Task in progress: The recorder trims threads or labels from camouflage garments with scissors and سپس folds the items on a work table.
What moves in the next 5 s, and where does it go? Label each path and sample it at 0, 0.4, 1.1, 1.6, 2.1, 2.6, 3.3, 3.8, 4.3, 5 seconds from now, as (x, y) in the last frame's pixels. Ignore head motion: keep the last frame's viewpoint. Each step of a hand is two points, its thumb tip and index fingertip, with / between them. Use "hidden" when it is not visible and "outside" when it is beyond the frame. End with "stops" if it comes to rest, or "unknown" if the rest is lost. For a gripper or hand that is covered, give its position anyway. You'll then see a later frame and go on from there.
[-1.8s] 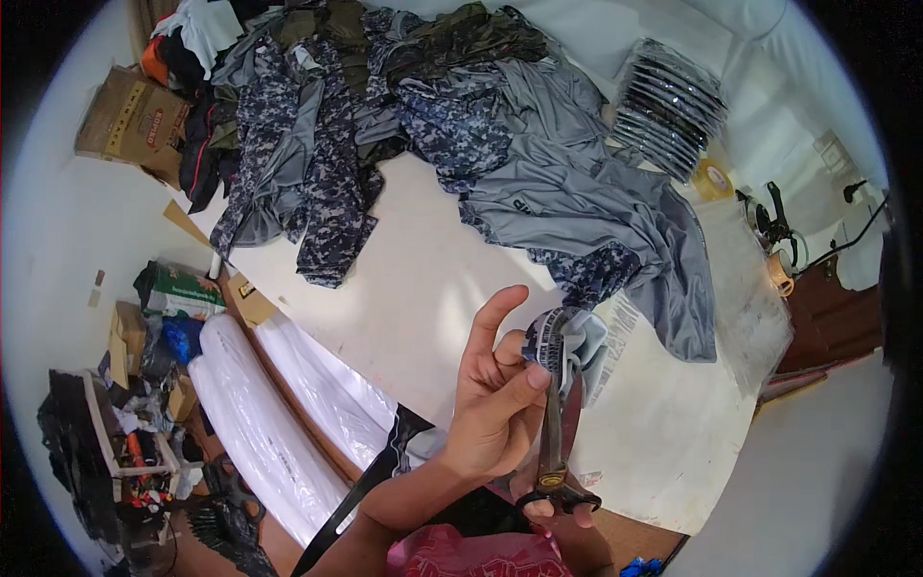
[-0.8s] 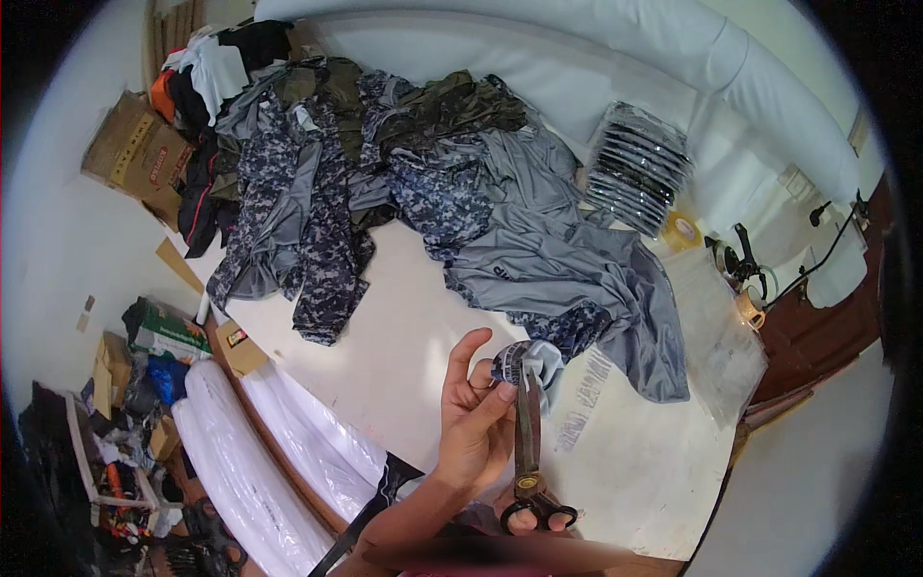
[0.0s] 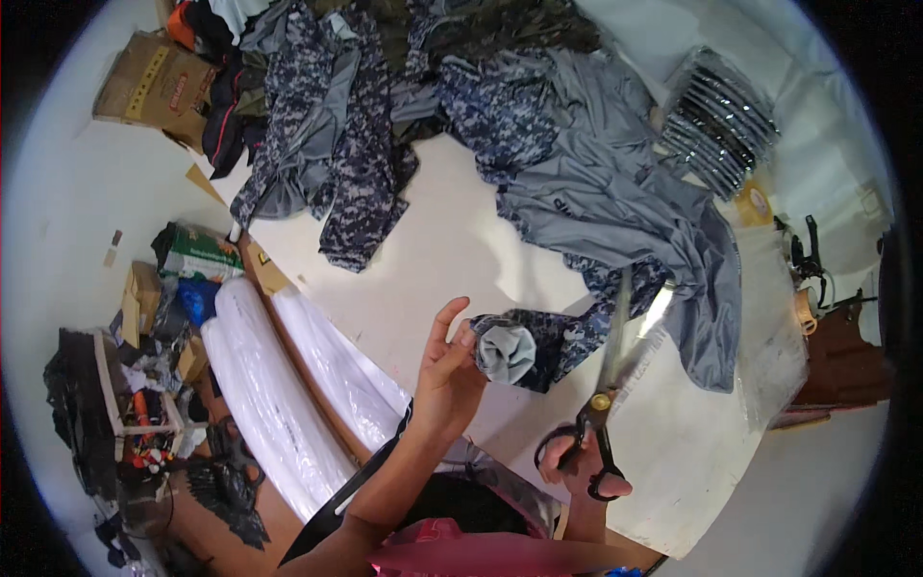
large black-handled scissors: (601, 401) (570, 352) (570, 337) (548, 379) (585, 482) (530, 463) (479, 366) (628, 357) (670, 254) (724, 387)
gray BJMP shirt with blue camouflage sleeves: (627, 238) (612, 229) (679, 263) (685, 278) (658, 340) (626, 271) (615, 247) (618, 260) (532, 276) (552, 334)
left hand: (466, 339)/(460, 298) (473, 337)/(456, 305) (481, 385)/(479, 361) (475, 377)/(494, 365) (326, 281)/(289, 213) (351, 356)/(347, 332) (350, 370)/(351, 365) (539, 366)/(536, 326) (397, 348)/(359, 308) (529, 303)/(505, 257)
right hand: (629, 492)/(557, 444) (567, 408)/(547, 409) (531, 399)/(547, 401) (498, 450)/(526, 443) (526, 514)/(550, 509) (491, 518)/(514, 512) (470, 430)/(486, 425) (592, 367)/(605, 373) (643, 290)/(656, 300) (701, 413)/(708, 420)

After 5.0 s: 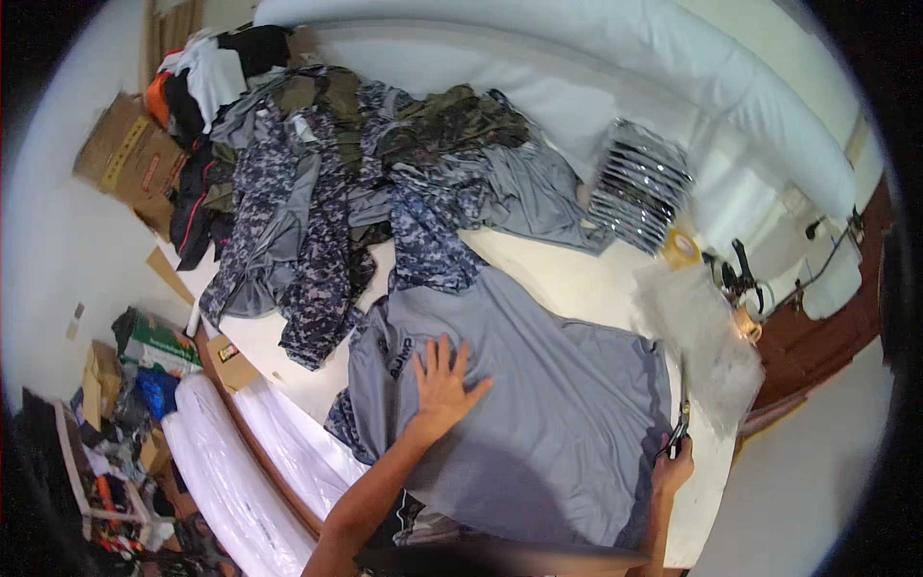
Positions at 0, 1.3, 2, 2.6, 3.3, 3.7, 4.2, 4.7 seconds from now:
large black-handled scissors: (684, 410) (685, 423) (593, 283) (598, 270) (590, 269) (586, 280) (584, 316) (568, 363)
gray BJMP shirt with blue camouflage sleeves: (512, 404) (562, 440) (543, 403) (557, 391) (562, 410) (563, 411) (554, 413) (555, 414)
left hand: (487, 380)/(460, 342) (567, 420)/(559, 378) (515, 330)/(493, 301) (475, 264)/(466, 263) (558, 412)/(553, 384) (544, 399)/(548, 389) (500, 407)/(499, 395) (504, 441)/(503, 428)
right hand: (668, 438)/(677, 442) (671, 453)/(680, 453) (586, 317)/(599, 310) (584, 297)/(595, 304) (578, 300)/(592, 307) (572, 314)/(587, 320) (547, 374)/(560, 374) (529, 429)/(553, 423)

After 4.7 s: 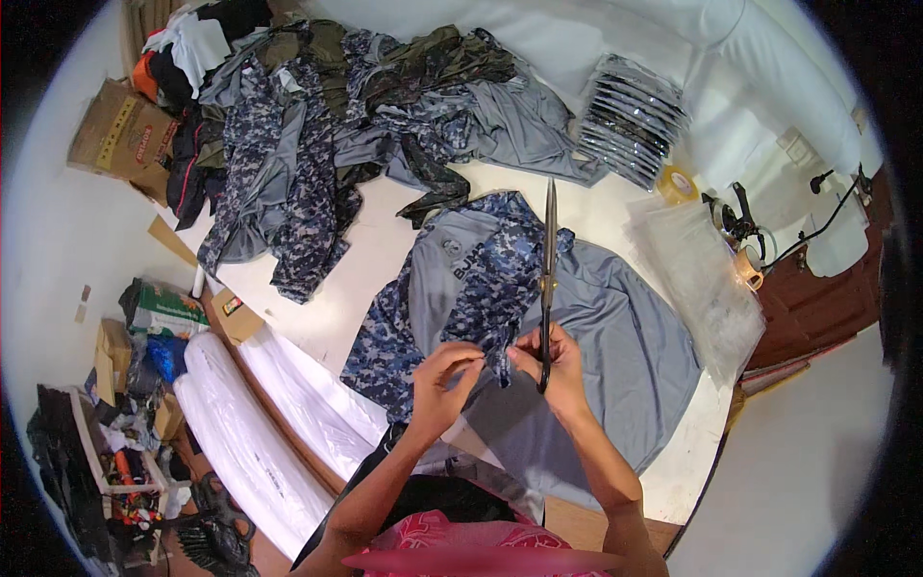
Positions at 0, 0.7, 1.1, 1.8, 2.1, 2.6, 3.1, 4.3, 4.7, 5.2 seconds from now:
large black-handled scissors: (547, 286) (537, 309) (545, 309) (561, 300) (561, 300) (564, 309) (600, 343) (556, 399) (558, 399) (566, 401)
gray BJMP shirt with blue camouflage sleeves: (534, 339) (531, 340) (527, 342) (561, 332) (565, 335) (573, 341) (545, 331) (529, 339) (518, 336) (511, 338)
left hand: (482, 365)/(480, 352) (478, 391)/(478, 369) (455, 372)/(449, 340) (499, 387)/(491, 348) (499, 381)/(502, 370) (491, 370)/(507, 373) (484, 378)/(496, 370) (473, 332)/(470, 313) (469, 328)/(468, 311) (481, 335)/(481, 321)
right hand: (507, 354)/(532, 348) (498, 381)/(521, 373) (506, 380)/(529, 371) (526, 366)/(547, 357) (529, 370)/(550, 366) (532, 366)/(549, 361) (563, 396)/(569, 402) (529, 448)/(564, 445) (531, 445)/(568, 439) (544, 439)/(572, 437)

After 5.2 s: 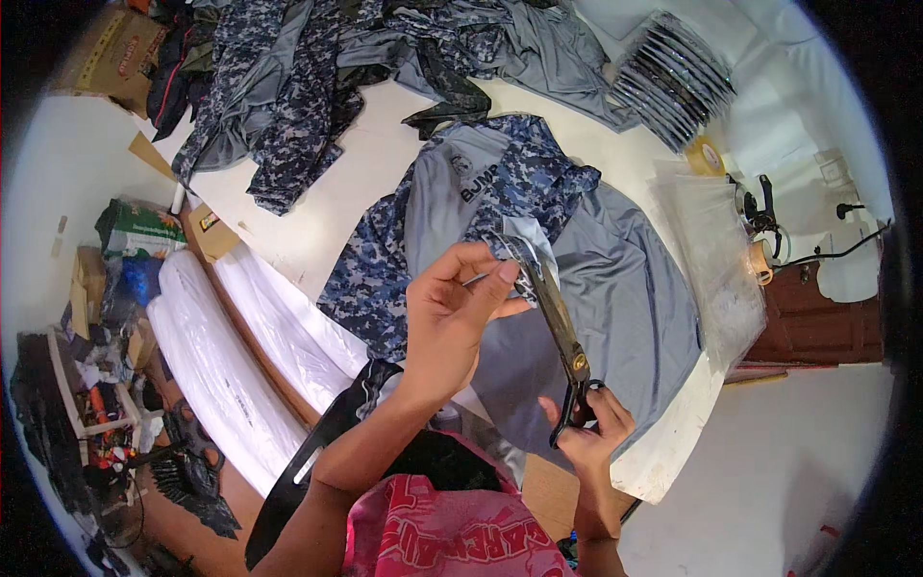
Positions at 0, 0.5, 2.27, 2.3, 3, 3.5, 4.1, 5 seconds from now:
gray BJMP shirt with blue camouflage sleeves: (541, 281) (542, 280) (546, 281) (545, 281) (556, 286) stops
left hand: (504, 272)/(506, 254) (513, 269)/(509, 256) (530, 283)/(505, 223) (533, 284)/(507, 225) (537, 289)/(515, 238) (531, 286)/(508, 228) (534, 287)/(510, 224) (521, 268)/(525, 255)
right hand: (545, 400)/(576, 402) (553, 395)/(580, 404) (522, 408)/(568, 398) (522, 408)/(569, 398) (526, 403)/(567, 407) (525, 408)/(566, 410) (523, 412)/(566, 418) (530, 408)/(569, 419)

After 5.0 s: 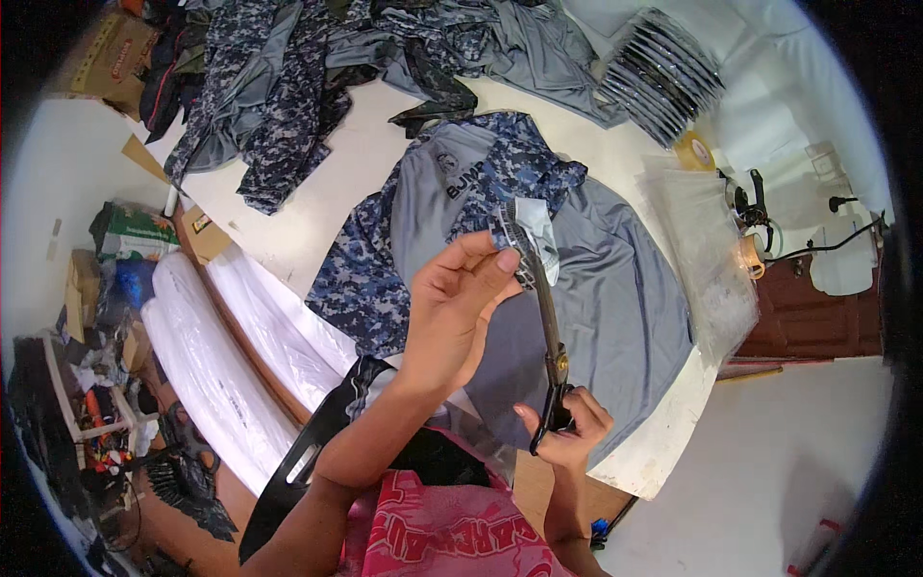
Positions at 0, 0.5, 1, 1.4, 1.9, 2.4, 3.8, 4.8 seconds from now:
large black-handled scissors: (558, 364) (559, 363) (558, 363) (560, 364) (558, 369) (560, 368) (575, 337) (557, 353)
gray BJMP shirt with blue camouflage sleeves: (534, 281) (536, 285) (541, 286) (545, 286) (553, 291) (558, 287) (542, 277) (559, 257)
left hand: (498, 259)/(502, 247) (507, 265)/(518, 247) (501, 263)/(505, 249) (505, 270)/(509, 247) (517, 273)/(518, 249) (531, 281)/(532, 260) (498, 263)/(501, 248) (516, 274)/(522, 234)
right hand: (516, 402)/(555, 414) (515, 401)/(557, 412) (516, 399)/(558, 412) (518, 399)/(559, 413) (520, 402)/(558, 413) (515, 405)/(559, 415) (524, 389)/(560, 395) (510, 416)/(538, 404)

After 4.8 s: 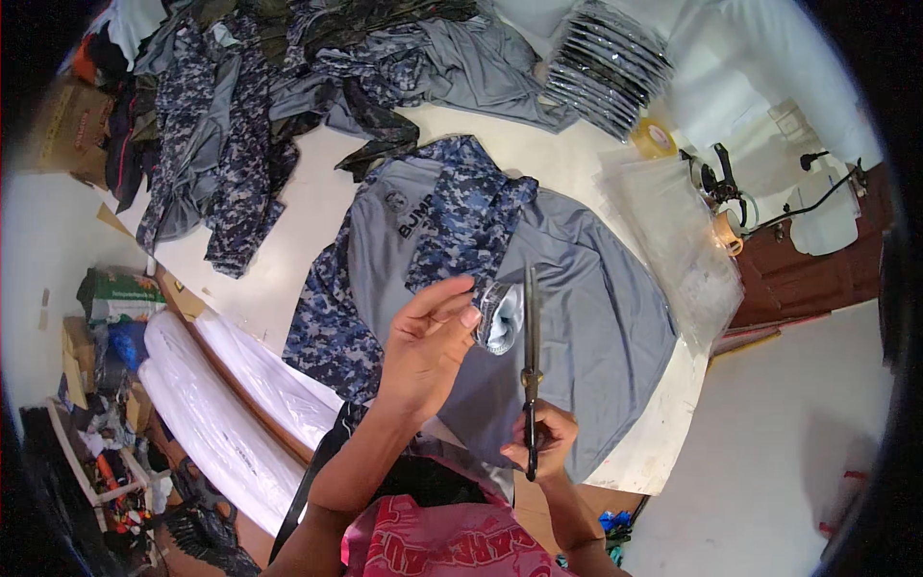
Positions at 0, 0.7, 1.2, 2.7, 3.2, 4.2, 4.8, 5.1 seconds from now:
large black-handled scissors: (531, 379) (525, 377) (526, 372) (513, 311) (551, 365) (561, 352) (720, 352) (703, 357)
gray BJMP shirt with blue camouflage sleeves: (508, 296) (519, 286) (517, 289) (515, 318) (517, 309) (569, 330) (577, 342) (562, 346)
left hand: (467, 319)/(467, 279) (482, 293)/(473, 260) (491, 300)/(467, 261) (394, 347)/(390, 330) (399, 329)/(425, 317) (523, 296)/(536, 274) (567, 336)/(566, 278) (546, 353)/(536, 285)
right hand: (492, 446)/(519, 430) (485, 426)/(526, 426) (484, 418)/(526, 419) (471, 400)/(497, 381) (475, 442)/(514, 391) (496, 435)/(526, 409) (583, 380)/(629, 390) (558, 382)/(608, 391)

